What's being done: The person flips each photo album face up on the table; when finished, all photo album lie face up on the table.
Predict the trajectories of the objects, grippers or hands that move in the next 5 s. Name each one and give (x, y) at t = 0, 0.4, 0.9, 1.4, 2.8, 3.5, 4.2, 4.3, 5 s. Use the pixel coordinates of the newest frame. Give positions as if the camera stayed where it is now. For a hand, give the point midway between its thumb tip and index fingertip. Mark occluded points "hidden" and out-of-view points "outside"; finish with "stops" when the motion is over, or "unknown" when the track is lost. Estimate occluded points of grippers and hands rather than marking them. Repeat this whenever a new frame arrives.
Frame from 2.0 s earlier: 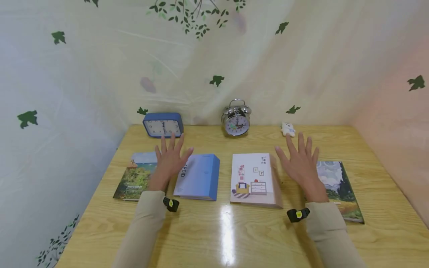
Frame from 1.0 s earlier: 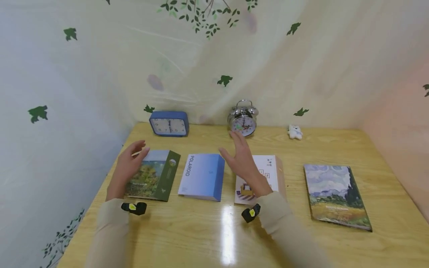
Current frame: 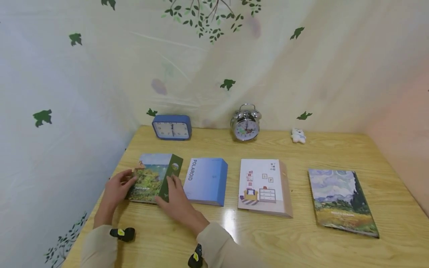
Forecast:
green coastal painting photo album: (154, 178) (155, 177) (155, 176) (157, 172) (145, 169) (142, 175) (142, 177) (142, 177) (138, 177)
left hand: (135, 173) (138, 173) (142, 172) (149, 171) (136, 158) (127, 170) (125, 171) (125, 170) (133, 153)
right hand: (162, 184) (162, 186) (160, 184) (158, 174) (150, 169) (153, 184) (154, 186) (157, 182) (185, 161)

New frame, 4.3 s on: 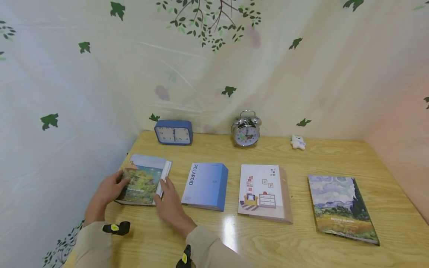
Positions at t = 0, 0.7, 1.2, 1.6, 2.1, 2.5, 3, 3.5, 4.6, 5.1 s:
blue Polaroid photo album: (205, 185) (205, 185) (205, 185) (205, 185) (207, 185) (211, 180) (214, 178) (214, 176) (193, 181) (191, 183)
left hand: (127, 173) (136, 156) (168, 163) (187, 176) (194, 177) (205, 176) (211, 173) (207, 164) (182, 168) (178, 171)
right hand: (159, 185) (186, 164) (215, 167) (220, 177) (222, 176) (223, 171) (229, 166) (220, 161) (203, 179) (202, 180)

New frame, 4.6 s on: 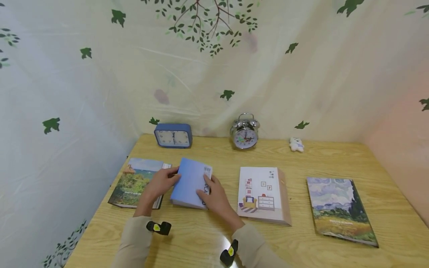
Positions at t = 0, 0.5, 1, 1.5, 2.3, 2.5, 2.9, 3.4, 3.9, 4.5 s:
pink room illustration photo album: (263, 194) (263, 194) (263, 194) (263, 194) (263, 194) (266, 194) (270, 193) (275, 189) (275, 187) (257, 186)
left hand: (181, 170) (178, 174) (180, 164) (204, 170) (246, 192) (250, 194) (255, 196) (270, 190) (267, 183) (254, 172)
right hand: (202, 181) (202, 183) (218, 175) (257, 171) (282, 190) (284, 188) (287, 184) (291, 179) (287, 177) (266, 182)

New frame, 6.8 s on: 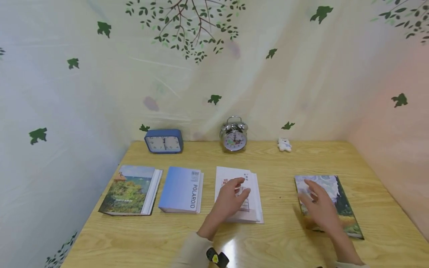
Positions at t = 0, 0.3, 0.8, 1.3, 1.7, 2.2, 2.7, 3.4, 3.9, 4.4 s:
wheat field painting photo album: (327, 205) (327, 205) (327, 205) (328, 205) (328, 203) (329, 199) (329, 196) (322, 193) (300, 193) (305, 199)
left hand: (248, 184) (268, 195) (300, 214) (310, 212) (312, 213) (318, 208) (320, 203) (315, 185) (300, 182) (293, 191)
right hand: (301, 185) (329, 186) (350, 197) (347, 201) (350, 199) (352, 196) (349, 192) (334, 186) (313, 195) (314, 196)

